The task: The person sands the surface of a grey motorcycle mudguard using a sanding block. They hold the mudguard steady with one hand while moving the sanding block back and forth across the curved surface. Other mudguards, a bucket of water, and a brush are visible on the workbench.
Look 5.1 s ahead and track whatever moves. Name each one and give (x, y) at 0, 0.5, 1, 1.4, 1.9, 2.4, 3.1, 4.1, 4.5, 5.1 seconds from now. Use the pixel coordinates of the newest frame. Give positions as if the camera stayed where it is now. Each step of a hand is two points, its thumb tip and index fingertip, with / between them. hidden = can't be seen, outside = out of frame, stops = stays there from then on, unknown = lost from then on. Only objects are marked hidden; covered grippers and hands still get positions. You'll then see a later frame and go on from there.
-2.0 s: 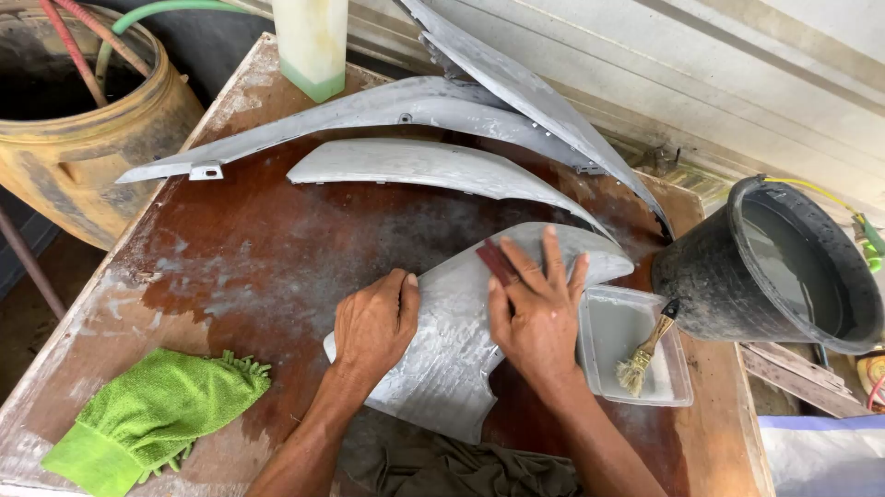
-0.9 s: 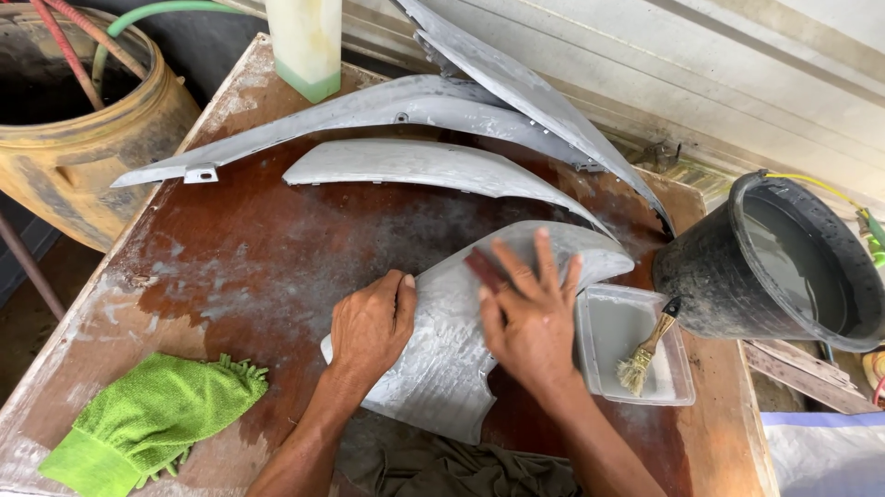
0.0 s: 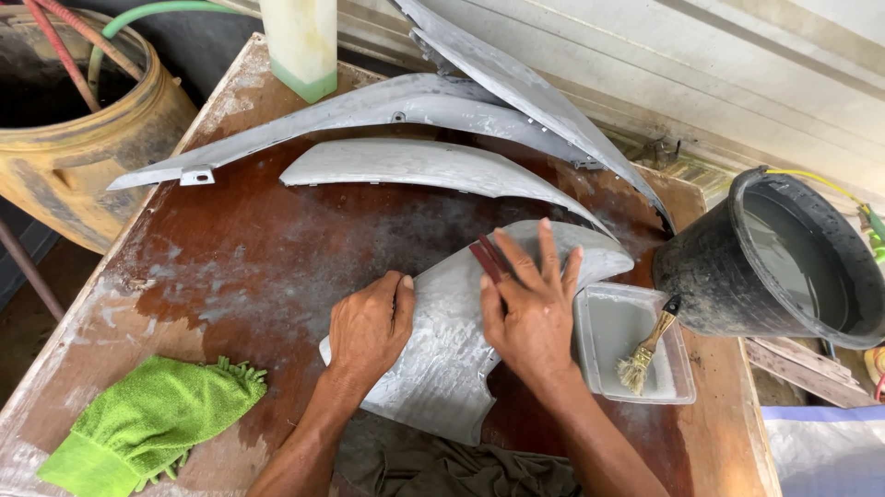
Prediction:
dark red sanding block: (489, 258) (467, 277) (479, 268) (485, 263) (486, 261) (472, 275) (475, 272) (485, 258) (498, 253) (568, 244)
right hand: (488, 277)/(485, 277) (467, 301)/(460, 281) (481, 284)/(480, 277) (486, 278)/(483, 270) (486, 280)/(480, 264) (470, 296)/(462, 273) (473, 290)/(469, 273) (484, 276)/(481, 261) (497, 268)/(495, 266) (566, 255)/(552, 253)

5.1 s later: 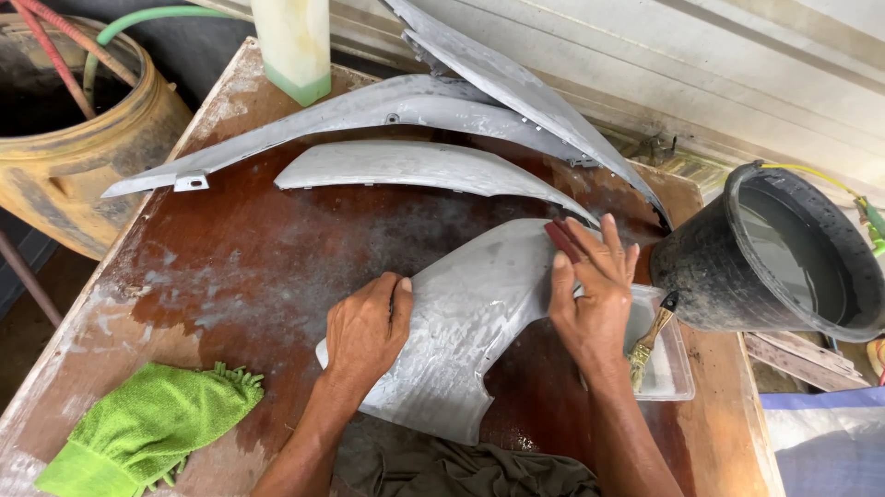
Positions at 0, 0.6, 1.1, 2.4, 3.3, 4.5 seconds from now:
dark red sanding block: (564, 242) (586, 260) (523, 295) (551, 297) (524, 328) (508, 331)
left hand: (401, 284)/(401, 293) (446, 264)/(442, 270) (447, 258)/(444, 274) (444, 263)/(446, 268) stops
right hand: (562, 253)/(548, 251) (581, 273)/(573, 259) (520, 309)/(514, 294) (543, 313)/(539, 287) (522, 344)/(511, 317) (505, 347)/(495, 326)

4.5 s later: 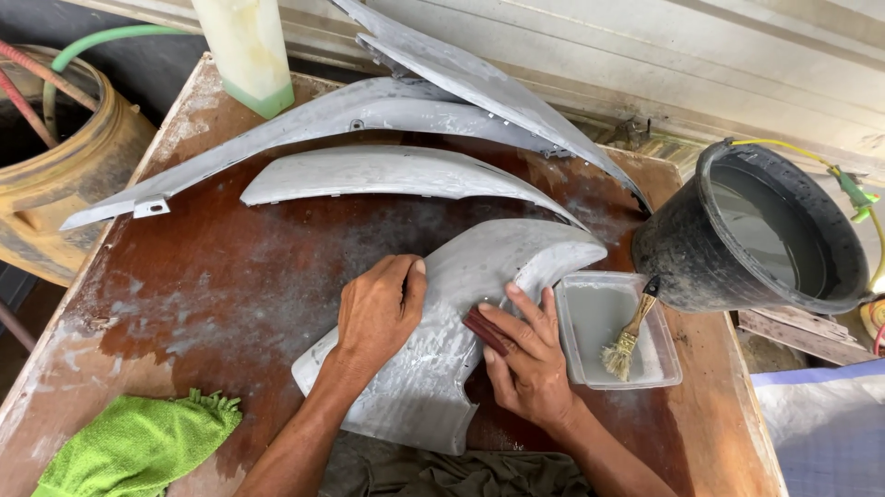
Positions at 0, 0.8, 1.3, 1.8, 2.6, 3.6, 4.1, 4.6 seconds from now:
dark red sanding block: (488, 330) (483, 352) (493, 324) (512, 288) (507, 274) (492, 281) (502, 258) (490, 272)
right hand: (487, 346)/(474, 326) (483, 367)/(469, 347) (489, 337)/(480, 320) (509, 304)/(502, 283) (502, 293)/(495, 274) (489, 295)/(481, 282) (504, 272)/(494, 266) (487, 287)/(477, 273)

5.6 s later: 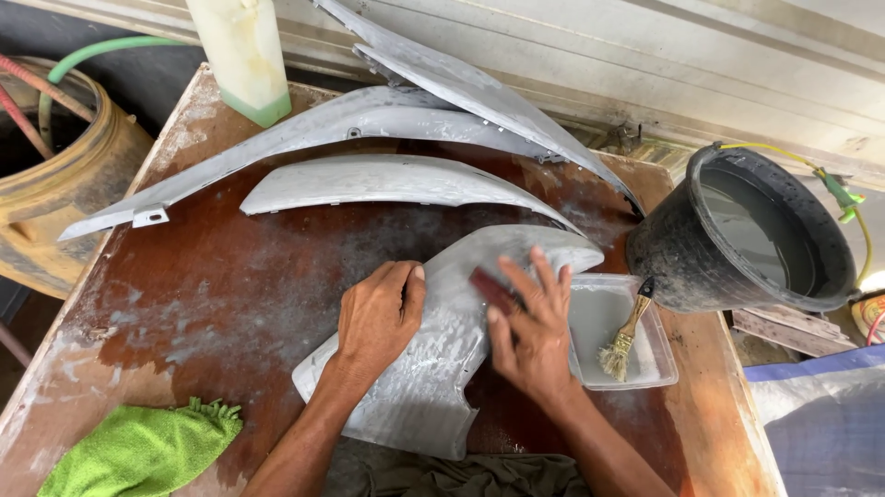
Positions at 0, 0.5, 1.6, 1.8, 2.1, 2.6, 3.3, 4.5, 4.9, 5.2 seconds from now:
wide grey mudguard panel: (449, 322) (447, 320) (444, 315) (446, 312) (449, 306) (413, 302) (413, 302) (413, 302) (427, 311) (429, 315)
dark red sanding block: (492, 290) (517, 268) (549, 265) (545, 271) (584, 286) (590, 294) (597, 302) (587, 285) (488, 321) (501, 311)
left hand: (416, 272)/(419, 273) (413, 272)/(418, 271) (416, 270)/(420, 269) (430, 271)/(436, 252) (489, 297)/(484, 249) (596, 369)/(603, 326) (591, 348)/(573, 321) (542, 310)/(548, 281) (413, 289)/(391, 265) (397, 281)/(391, 302)
right hand: (492, 302)/(483, 288) (516, 283)/(506, 266) (543, 281)/(535, 258) (541, 287)/(530, 269) (582, 299)/(570, 290) (591, 317)/(587, 309) (595, 312)/(593, 317) (581, 301)/(573, 288) (487, 339)/(479, 319) (497, 330)/(491, 310)

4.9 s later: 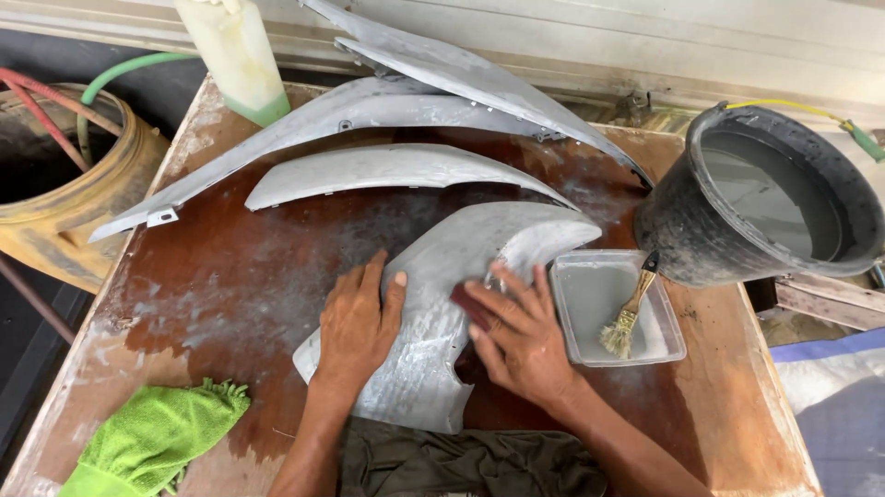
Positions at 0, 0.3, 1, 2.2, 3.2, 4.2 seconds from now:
wide grey mudguard panel: (431, 304) (435, 308) (434, 304) (417, 297) (404, 301) (412, 298)
dark red sanding block: (473, 306) (485, 297) (481, 304) (596, 237) (583, 242) (589, 236)
left hand: (401, 278)/(384, 258) (389, 272)/(388, 293) (401, 260)/(390, 285) (373, 246)/(366, 279) (361, 244)/(348, 286) (404, 242)/(399, 238)
right hand: (472, 324)/(466, 305) (482, 315)/(477, 296) (481, 324)/(472, 303) (602, 239)/(592, 263) (587, 247)/(575, 250) (593, 243)/(584, 239)

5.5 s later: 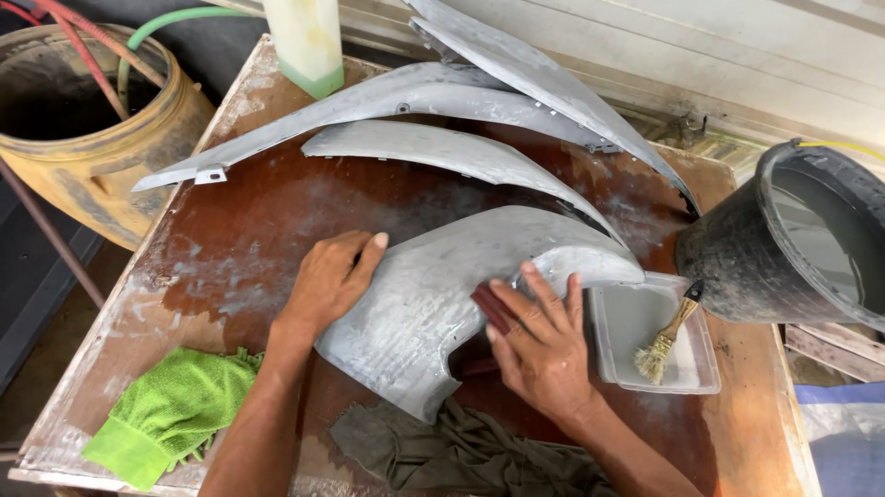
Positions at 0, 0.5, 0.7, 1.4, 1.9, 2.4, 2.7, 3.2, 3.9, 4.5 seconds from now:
wide grey mudguard panel: (449, 287) (459, 284) (460, 286) (475, 273) (493, 268) (492, 266) (489, 265) (492, 264) (497, 265) (501, 270)
dark red sanding block: (494, 308) (469, 325) (479, 316) (490, 449) (493, 360) (496, 288) (475, 352) (502, 348) (511, 342) (502, 356)
left hand: (380, 239)/(376, 261) (379, 250)/(365, 286) (388, 251)/(372, 288) (394, 232)/(369, 272) (415, 238)/(400, 276) (406, 244)/(397, 288) (411, 253)/(399, 285) (411, 252)/(397, 281) (416, 255)/(398, 278) (420, 255)/(410, 279)
right hand: (492, 323)/(488, 318) (471, 343)/(463, 333) (478, 333)/(473, 325) (504, 464)/(507, 472) outside/(508, 489) (487, 309)/(486, 288) (478, 369)/(471, 352) (502, 360)/(503, 348) (513, 355)/(513, 341) (498, 371)/(498, 348)

